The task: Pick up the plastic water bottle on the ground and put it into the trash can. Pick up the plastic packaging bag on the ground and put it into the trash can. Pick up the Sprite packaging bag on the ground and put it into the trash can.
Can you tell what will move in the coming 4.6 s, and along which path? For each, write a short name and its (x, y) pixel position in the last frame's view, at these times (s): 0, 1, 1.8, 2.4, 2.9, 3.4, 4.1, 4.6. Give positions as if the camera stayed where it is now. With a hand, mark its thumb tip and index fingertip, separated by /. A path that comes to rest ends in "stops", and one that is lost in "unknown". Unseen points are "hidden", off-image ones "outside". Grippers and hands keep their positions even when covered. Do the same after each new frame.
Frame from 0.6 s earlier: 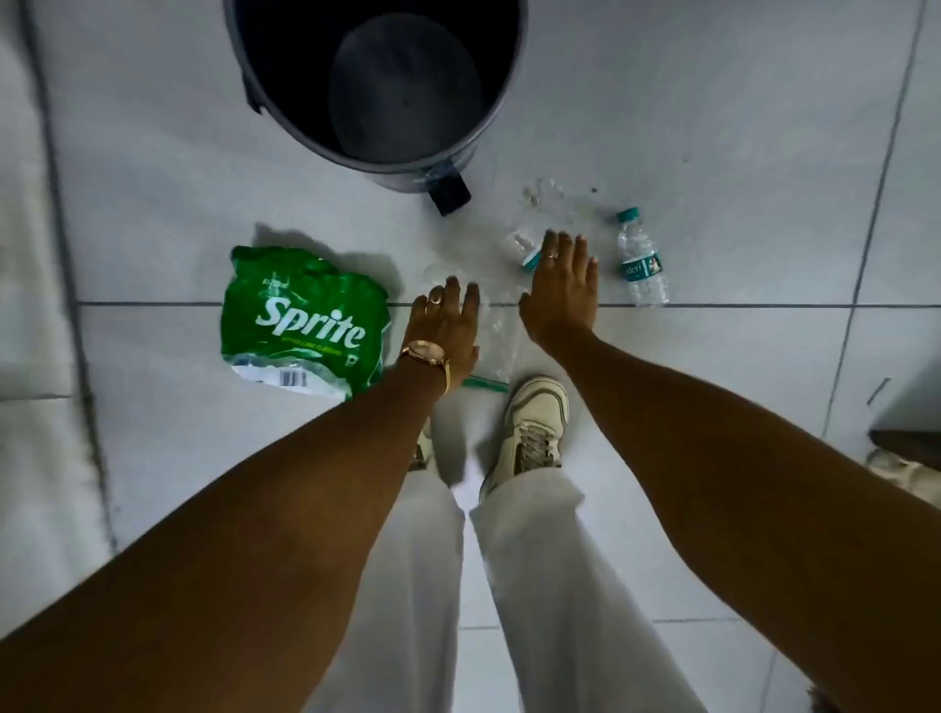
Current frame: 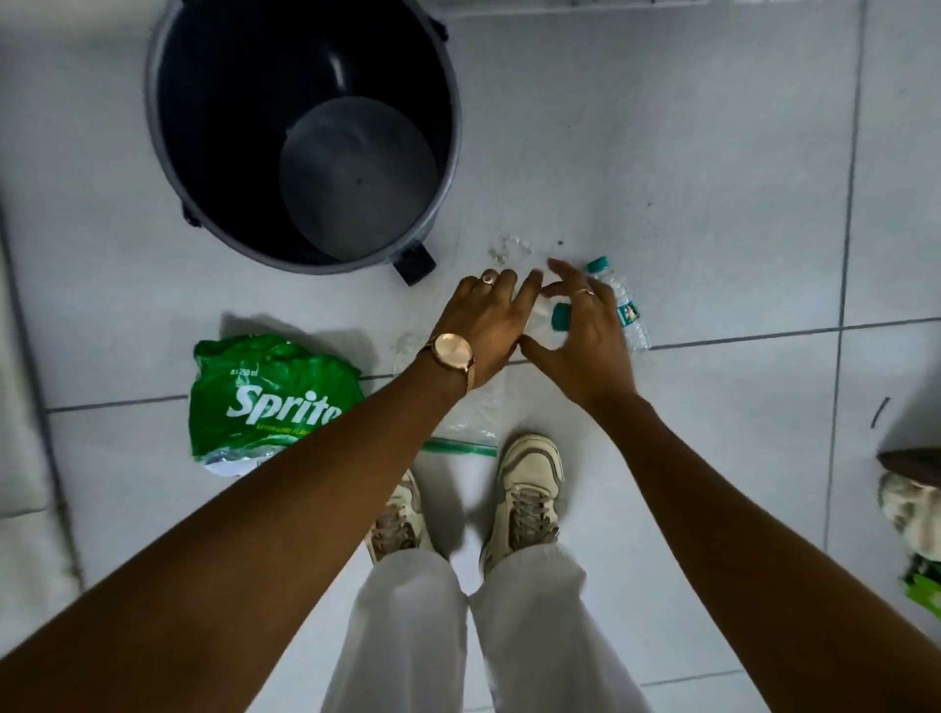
small clear water bottle with teal cap: (532, 313) outside (330, 167) hidden hidden hidden hidden hidden
small clear water bottle with teal cap: (622, 307) (437, 141) (361, 226) hidden hidden hidden hidden hidden
clear zip bag with green seal: (468, 407) (468, 407) (468, 407) (346, 115) (298, 175) (298, 175) hidden hidden
green Sprite packaging bag: (273, 401) (273, 401) (273, 401) (273, 401) (273, 401) (245, 382) (300, 136) (301, 123)
left hand: (515, 330)/(535, 256) (420, 16)/outside (335, 202)/(304, 161) (228, 108)/(139, 47) (269, 418)/(199, 459) (280, 444)/(255, 454) (316, 220)/(260, 173) (293, 149)/(209, 42)
right hand: (508, 331)/(547, 269) (366, 141)/(454, 47) (463, 361)/(466, 346) (421, 100)/(406, 98) (234, 310)/(236, 287) (320, 399)/(311, 362) (353, 209)/(404, 186) (323, 161)/(326, 47)

